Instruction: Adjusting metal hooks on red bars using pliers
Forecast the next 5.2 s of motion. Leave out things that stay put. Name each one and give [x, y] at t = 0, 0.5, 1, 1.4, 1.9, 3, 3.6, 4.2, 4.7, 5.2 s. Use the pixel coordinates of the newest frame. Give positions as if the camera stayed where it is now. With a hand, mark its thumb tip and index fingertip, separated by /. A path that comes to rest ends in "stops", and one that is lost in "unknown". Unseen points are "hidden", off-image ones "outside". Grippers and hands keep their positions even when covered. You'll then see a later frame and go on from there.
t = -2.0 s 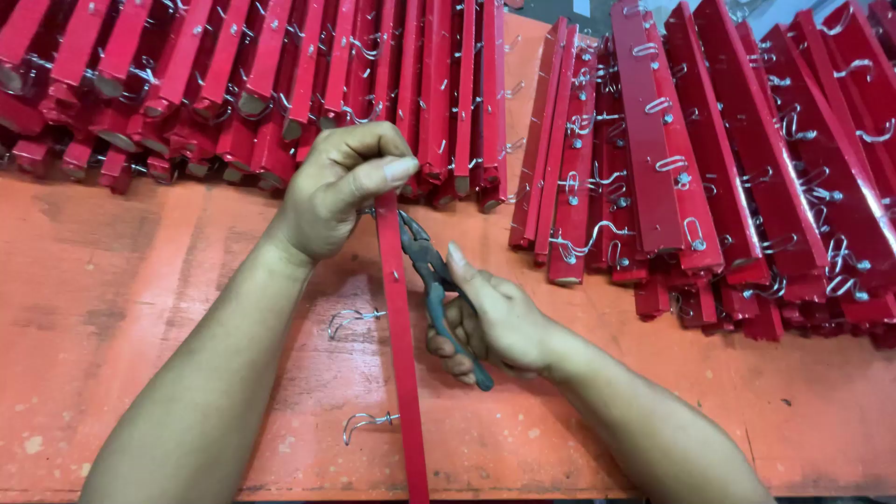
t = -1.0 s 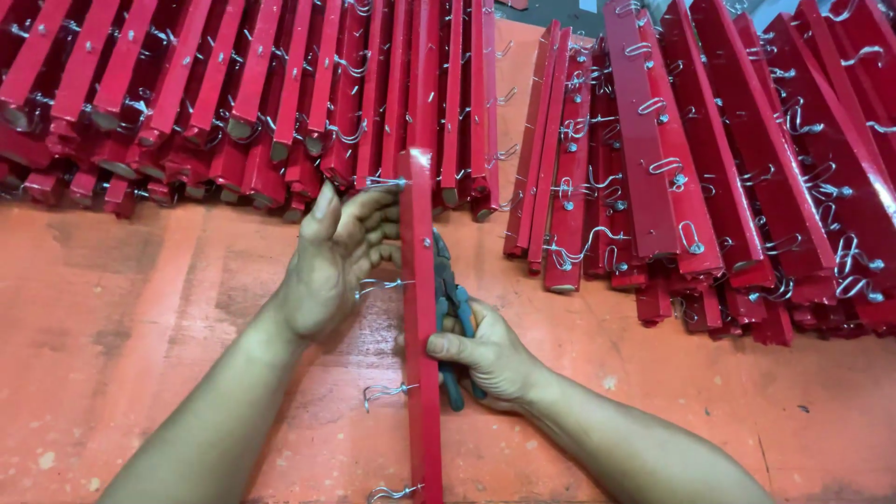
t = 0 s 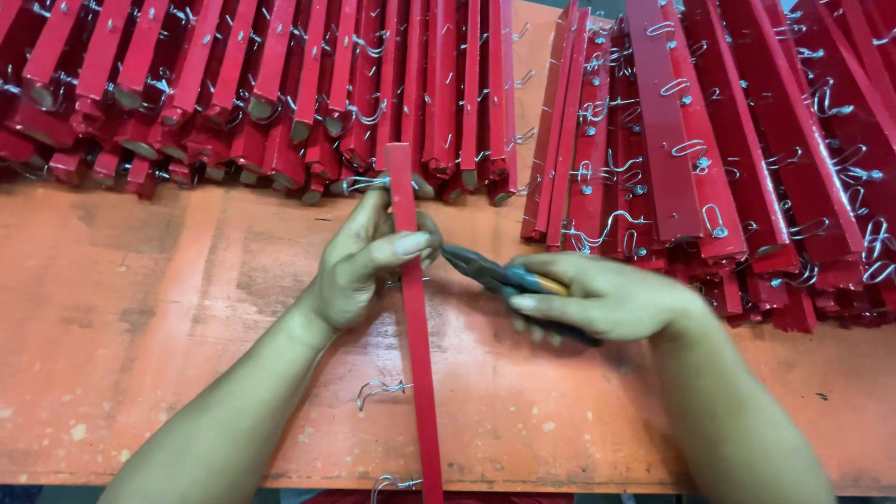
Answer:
pliers with teal and orange handles: [518, 287] [516, 309] [516, 314] [518, 304] [496, 297] [451, 332] [453, 267] [450, 266] [443, 269] [500, 279]
red bar with metal hooks: [419, 343] [422, 344] [423, 347] [422, 346] [404, 335] [407, 305] [406, 248] [401, 246] [387, 253] [386, 259]
left hand: [417, 245]/[424, 189] [438, 263]/[435, 201] [434, 259]/[438, 211] [430, 250]/[432, 216] [403, 232]/[407, 216] [255, 133]/[365, 148] [302, 159]/[411, 183] [315, 192]/[408, 158] [393, 211]/[396, 184] [404, 229]/[399, 194]
right hand: [515, 304]/[504, 310] [528, 320]/[492, 323] [525, 321]/[491, 326] [522, 315]/[503, 326] [482, 292]/[516, 325] [422, 373]/[448, 356] [416, 314]/[413, 283] [411, 312]/[415, 275] [409, 323]/[411, 284] [514, 295]/[504, 305]

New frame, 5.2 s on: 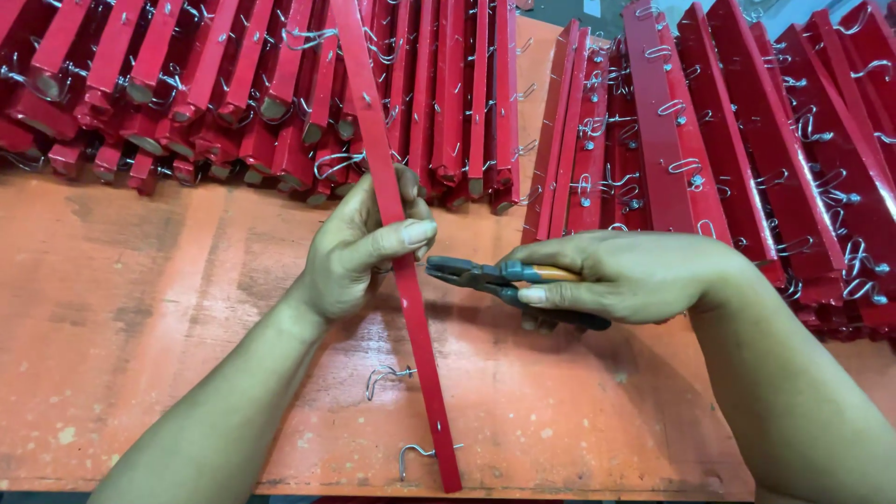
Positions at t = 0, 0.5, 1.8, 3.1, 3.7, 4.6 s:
pliers with teal and orange handles: [512, 283] [514, 278] [468, 299] stops
red bar with metal hooks: [402, 259] [408, 257] [393, 231] [400, 228] [559, 199] [454, 321]
left hand: [422, 230]/[416, 196] [425, 232]/[425, 199] [357, 161]/[391, 180] [324, 161]/[328, 151] [518, 364]/[518, 355] [394, 211]/[437, 203]
right hand: [527, 298]/[513, 308] [525, 288]/[509, 302] [473, 306]/[452, 310] [431, 321]/[458, 231] [677, 155]/[590, 149] [454, 273]/[433, 294]

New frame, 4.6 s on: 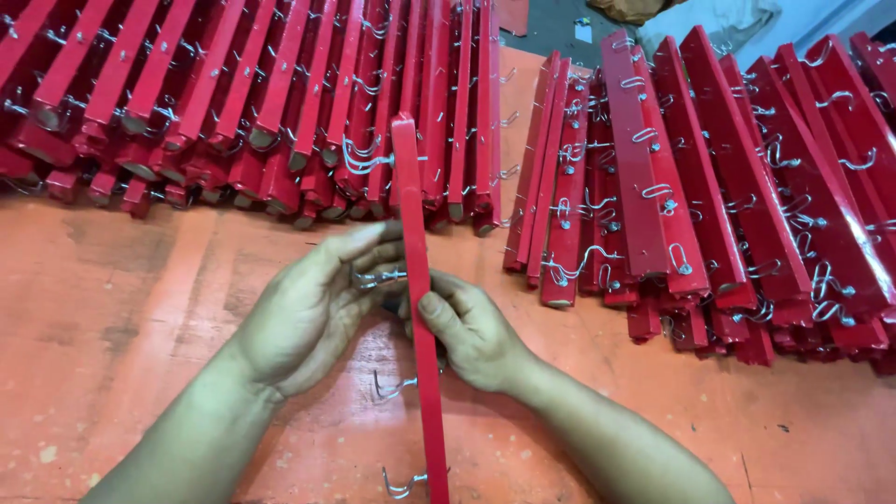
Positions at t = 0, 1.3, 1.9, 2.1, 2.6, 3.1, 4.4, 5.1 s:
pliers with teal and orange handles: [441, 321] [441, 321] [457, 309] [463, 304] [506, 318] [508, 330] [464, 285] [430, 365]
red bar with metal hooks: [424, 343] [401, 360] [403, 368] [383, 361] [396, 364] [410, 358] [410, 223] [389, 327]
left hand: [365, 236]/[408, 228] [424, 333]/[411, 289] [432, 357]/[422, 306] [408, 349]/[394, 292] [424, 350]/[407, 297] [441, 345]/[422, 298] [448, 176]/[414, 112] [222, 71]/[358, 134]
right hand: [422, 296]/[406, 315] [421, 357]/[456, 305] [429, 337]/[438, 313] [457, 288]/[456, 307] [527, 341]/[532, 363] [530, 349]/[543, 368] [430, 369]/[451, 313] [395, 439]/[395, 392]

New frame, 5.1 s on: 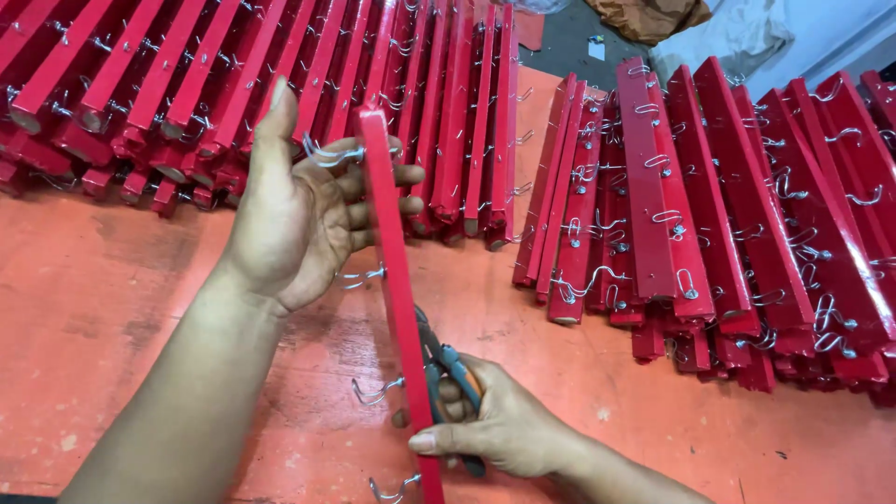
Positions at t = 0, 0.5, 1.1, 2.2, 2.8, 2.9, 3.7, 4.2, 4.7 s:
pliers with teal and orange handles: [445, 375] [445, 424] [447, 428] [447, 425] [419, 428] [420, 429] [507, 277] [511, 269] [427, 326]
red bar with metal hooks: [407, 336] [411, 389] [412, 397] [417, 386] [384, 401] [382, 400] [399, 401] [406, 396] [388, 390]
left hand: [280, 95]/[394, 155] [354, 190]/[419, 194] [350, 172]/[361, 208] [333, 163]/[375, 189] [393, 237]/[389, 193] [392, 248]/[382, 206] [412, 257]/[406, 205] [423, 256]/[417, 205] [395, 247]/[384, 206]
right hand: [410, 444]/[410, 399] [411, 493]/[398, 434] [415, 498]/[410, 439] [416, 503]/[408, 438] outside/[409, 459] outside/[398, 458] [516, 291]/[523, 304] [510, 273]/[533, 298] [440, 282]/[425, 348]

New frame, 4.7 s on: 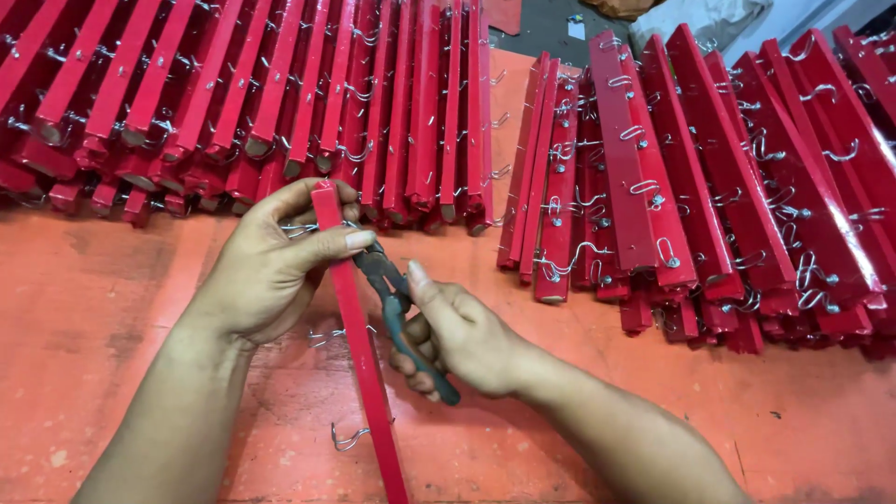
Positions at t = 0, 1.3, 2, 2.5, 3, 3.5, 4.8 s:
pliers with teal and orange handles: [399, 311] [439, 338] stops
red bar with metal hooks: [367, 378] [374, 317] [457, 166] [403, 81] [379, 58] [373, 67] [426, 92]
left hand: [363, 235]/[350, 195] [306, 123]/[323, 135] [399, 204]/[391, 177] [390, 219]/[378, 173] [369, 207]/[351, 152] [366, 207]/[347, 160] [427, 214]/[420, 217]
right hand: [411, 267]/[401, 334] [414, 415]/[418, 412] [465, 177]/[473, 187] [397, 66]/[419, 86] [371, 28]/[403, 51] [352, 44]/[398, 71] [484, 218]/[482, 191]

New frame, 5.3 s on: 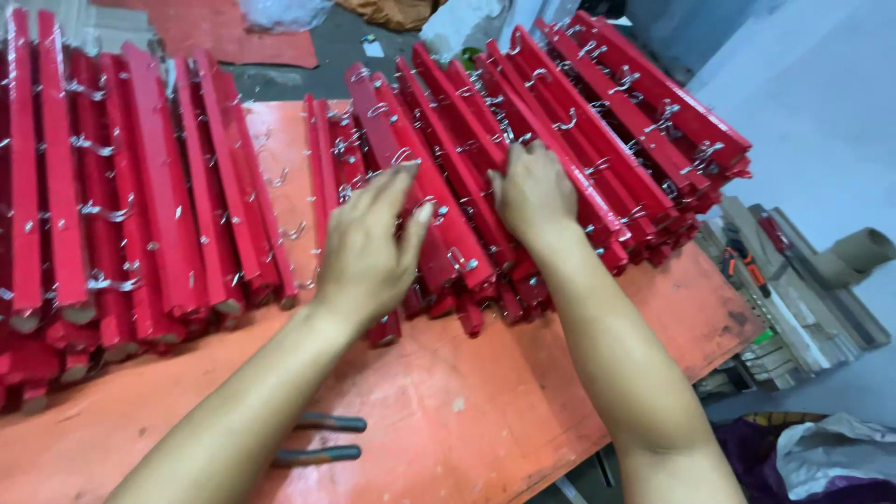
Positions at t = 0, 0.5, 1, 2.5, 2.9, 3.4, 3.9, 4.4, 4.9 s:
red bar with metal hooks: [483, 140] [492, 117] [374, 115] [254, 427] [229, 457] [237, 457] [218, 463] [208, 470] [173, 499]
left hand: [426, 205]/[419, 167] [474, 179]/[466, 144] [368, 149]/[375, 102] [94, 293]/[107, 283] [84, 291]/[89, 336] [93, 290]/[115, 308] [64, 278]/[120, 266] [67, 292]/[116, 276] [80, 338]/[126, 282]
right hand: [493, 179]/[514, 165] [507, 161]/[523, 155] [465, 163]/[475, 148] [246, 422]/[245, 403] [233, 472]/[200, 416] [241, 477]/[221, 428] [231, 488]/[212, 429] [207, 501]/[211, 459] outside/[170, 484]

